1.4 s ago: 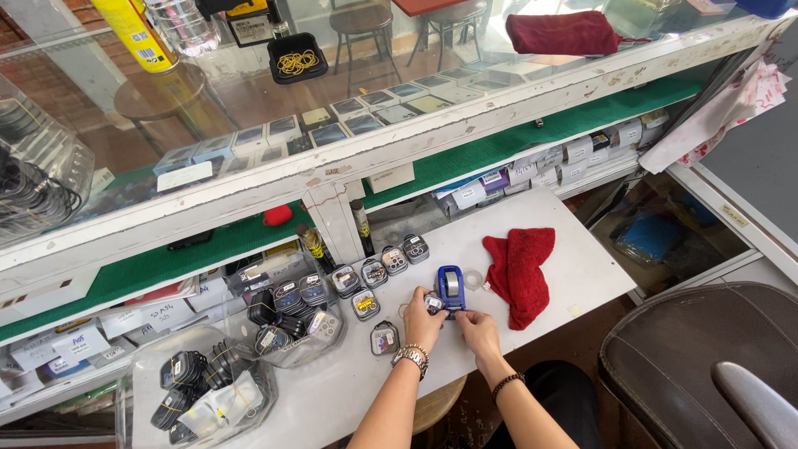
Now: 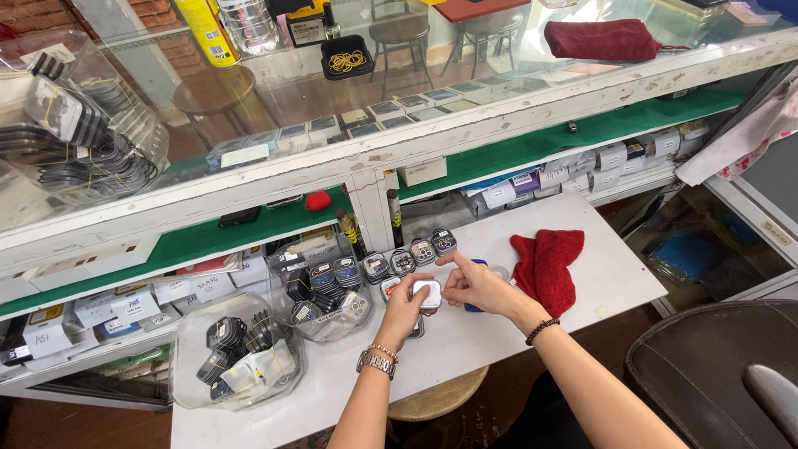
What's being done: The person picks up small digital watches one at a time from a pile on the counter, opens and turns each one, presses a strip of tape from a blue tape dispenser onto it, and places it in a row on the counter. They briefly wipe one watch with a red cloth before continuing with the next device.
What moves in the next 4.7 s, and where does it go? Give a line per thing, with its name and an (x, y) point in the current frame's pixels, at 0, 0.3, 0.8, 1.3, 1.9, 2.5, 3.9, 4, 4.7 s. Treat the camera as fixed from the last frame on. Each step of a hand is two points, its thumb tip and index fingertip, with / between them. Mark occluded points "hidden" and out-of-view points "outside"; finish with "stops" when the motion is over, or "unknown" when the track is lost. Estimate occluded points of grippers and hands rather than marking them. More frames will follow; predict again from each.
small clear watch case with dark rim: (426, 294) (426, 297) (423, 299) (411, 296) (396, 290) (428, 292) (422, 299) stops
small clear watch case with dark rim: (416, 328) (416, 328) (416, 328) hidden hidden (411, 324) (462, 305) (461, 305) (455, 303)
left hand: (429, 288)/(434, 279) (429, 289)/(434, 282) (437, 296)/(433, 286) (419, 288)/(409, 284) (401, 281)/(396, 280) (415, 320)/(391, 316) (471, 316)/(465, 308) (472, 315)/(466, 307) (475, 311)/(471, 302)
right hand: (445, 292)/(439, 267) (448, 297)/(435, 268) (442, 301)/(432, 270) (434, 315)/(425, 289) (413, 297)/(406, 306) (430, 274)/(425, 273) (479, 300)/(483, 312) (480, 305)/(481, 318) (478, 306)/(484, 312)

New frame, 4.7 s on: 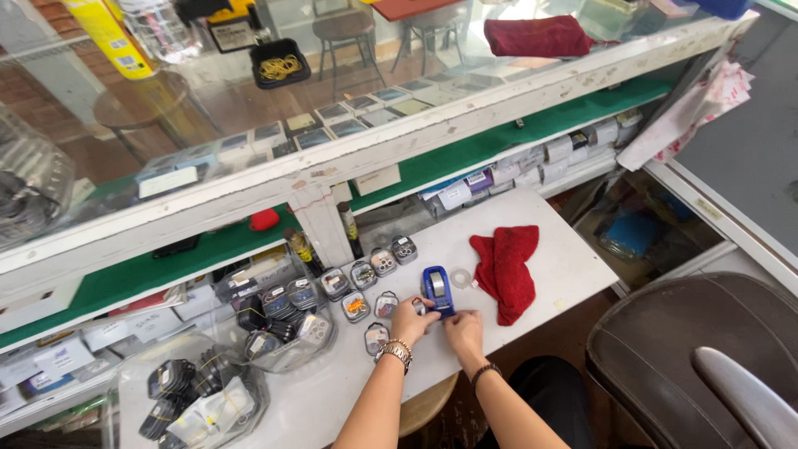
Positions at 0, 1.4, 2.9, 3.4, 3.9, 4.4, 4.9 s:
small clear watch case with dark rim: (419, 307) (397, 296) (384, 290) (384, 299) (413, 301) stops
left hand: (440, 312)/(435, 302) (402, 290)/(402, 287) (392, 281)/(391, 282) (391, 296)/(391, 293) (425, 297)/(419, 297) stops
right hand: (442, 305)/(449, 310) (415, 301)/(408, 264) (403, 312)/(402, 282) (402, 309)/(392, 306) (444, 295)/(449, 297) (444, 306)/(451, 312) (445, 315)/(444, 319)

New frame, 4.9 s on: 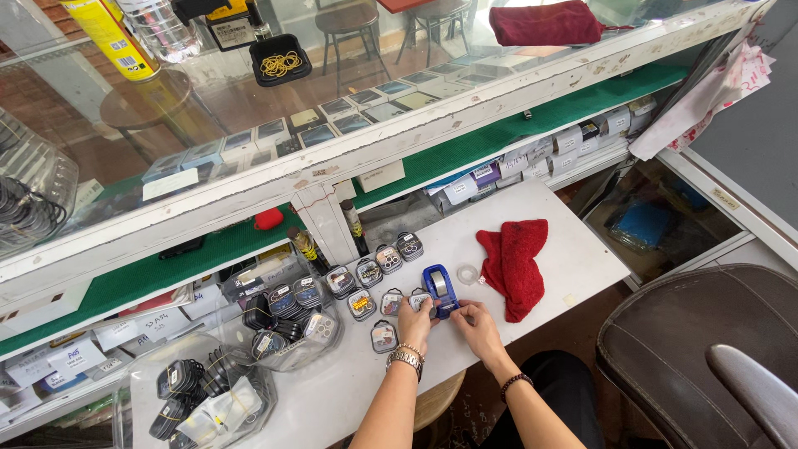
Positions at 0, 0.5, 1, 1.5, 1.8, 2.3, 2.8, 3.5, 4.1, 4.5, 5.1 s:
small clear watch case with dark rim: (419, 302) (416, 302) (402, 286) (400, 289) (399, 291) (396, 290) (404, 288) (453, 275) (472, 274) stops
red cloth: (514, 263) (514, 263) (514, 263) (514, 263) (514, 263) (514, 263) (514, 263) (520, 259) (504, 248) (502, 255) (509, 259)
left hand: (430, 296)/(423, 293) (425, 296)/(419, 291) (401, 284)/(406, 277) (402, 284)/(409, 279) (411, 286)/(410, 285) (405, 282)/(405, 281) (412, 279)/(410, 278) (465, 283)/(461, 270) (479, 282)/(479, 270) (481, 277)/(489, 267) (485, 275)/(481, 270)
right hand: (452, 310)/(451, 314) (450, 305)/(454, 306) (428, 282)/(429, 279) (420, 291)/(403, 258) (420, 294)/(401, 250) (422, 275)/(420, 259) (421, 289)/(415, 282) (511, 264)/(522, 255) (501, 249)/(510, 232) (517, 253)/(513, 245) (519, 253)/(524, 248)

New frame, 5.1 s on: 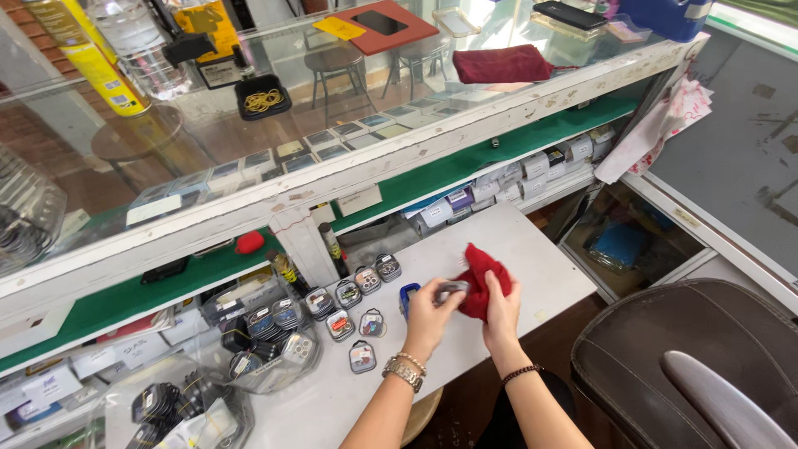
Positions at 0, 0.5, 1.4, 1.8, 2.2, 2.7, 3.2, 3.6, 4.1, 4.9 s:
small clear watch case with dark rim: (450, 289) (375, 323) (366, 319) stops
small clear watch case with dark rim: (362, 357) (362, 357) (359, 350) (358, 344) (400, 323) (401, 327) (402, 325) (390, 326) (376, 316) (374, 316)
left hand: (460, 294)/(457, 290) (380, 324)/(376, 319) (385, 349)/(353, 341) (381, 345)/(366, 343) (418, 331)/(409, 323) (420, 331)/(418, 327) (421, 330)/(416, 326) (404, 320)/(404, 318) (393, 312)/(394, 308) (391, 309)/(392, 305)
right hand: (494, 273)/(499, 268) (404, 316)/(404, 294) (382, 307)/(378, 291) (432, 311)/(438, 315) (423, 308)/(431, 318) (428, 315)/(434, 319) (429, 323)/(433, 333) (431, 331)/(436, 333) (405, 323)/(398, 297) (398, 318)/(389, 281)

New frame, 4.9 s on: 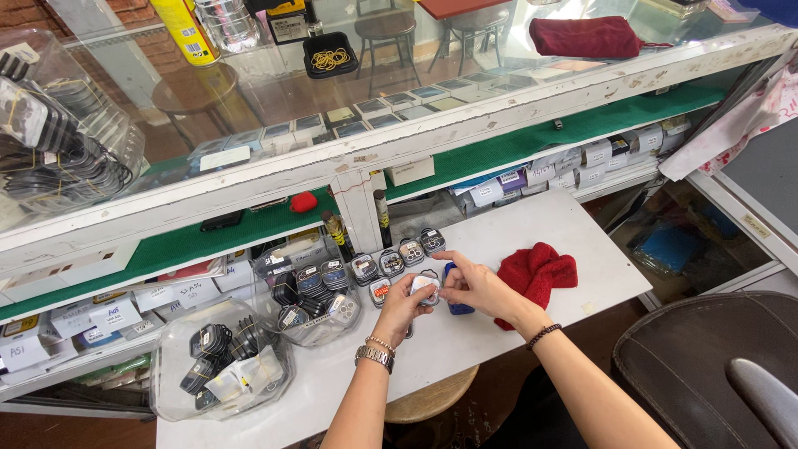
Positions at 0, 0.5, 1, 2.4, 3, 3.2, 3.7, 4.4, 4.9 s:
small clear watch case with dark rim: (424, 289) (424, 288) (424, 286) (395, 294) (441, 304) (439, 304) (436, 306) (424, 299) (426, 296)
left hand: (431, 285)/(432, 282) (435, 289)/(432, 283) (422, 277)/(426, 278) (403, 291)/(395, 283) (453, 294)/(449, 292) (449, 295)/(448, 293) (443, 298)/(439, 295) (434, 302)/(425, 292) (428, 292)/(434, 283)
right hand: (442, 295)/(434, 258) (442, 294)/(434, 256) (437, 288)/(431, 256) (480, 266)/(480, 268) (459, 292)/(468, 300) (461, 301)/(469, 307) (462, 312)/(466, 316) (473, 306)/(469, 308) (451, 295)/(451, 294)

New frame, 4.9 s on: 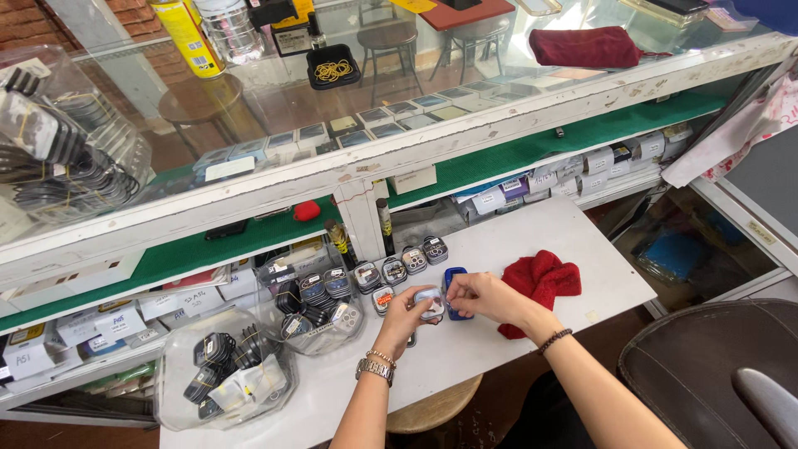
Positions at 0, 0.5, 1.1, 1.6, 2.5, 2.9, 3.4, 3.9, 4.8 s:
small clear watch case with dark rim: (429, 304) (427, 298) (428, 296) (421, 294) (403, 301) (394, 328) (410, 327) (416, 302) (414, 303)
small clear watch case with dark rim: (410, 338) (410, 338) (410, 338) hidden hidden hidden hidden (405, 331) (445, 308)
left hand: (431, 300)/(436, 291) (433, 298)/(435, 287) (440, 300)/(432, 282) (432, 294)/(421, 280) (408, 297)/(407, 290) (405, 325)/(395, 317) (418, 331)/(410, 320) (420, 339)/(390, 324) (462, 316)/(454, 306)
right hand: (454, 303)/(454, 302) (446, 307)/(450, 305) (447, 306)/(451, 303) (451, 283)/(461, 284) (420, 309)/(413, 297) (414, 332)/(416, 346) (418, 322)/(415, 319) (416, 290)/(410, 273) (460, 300)/(467, 309)

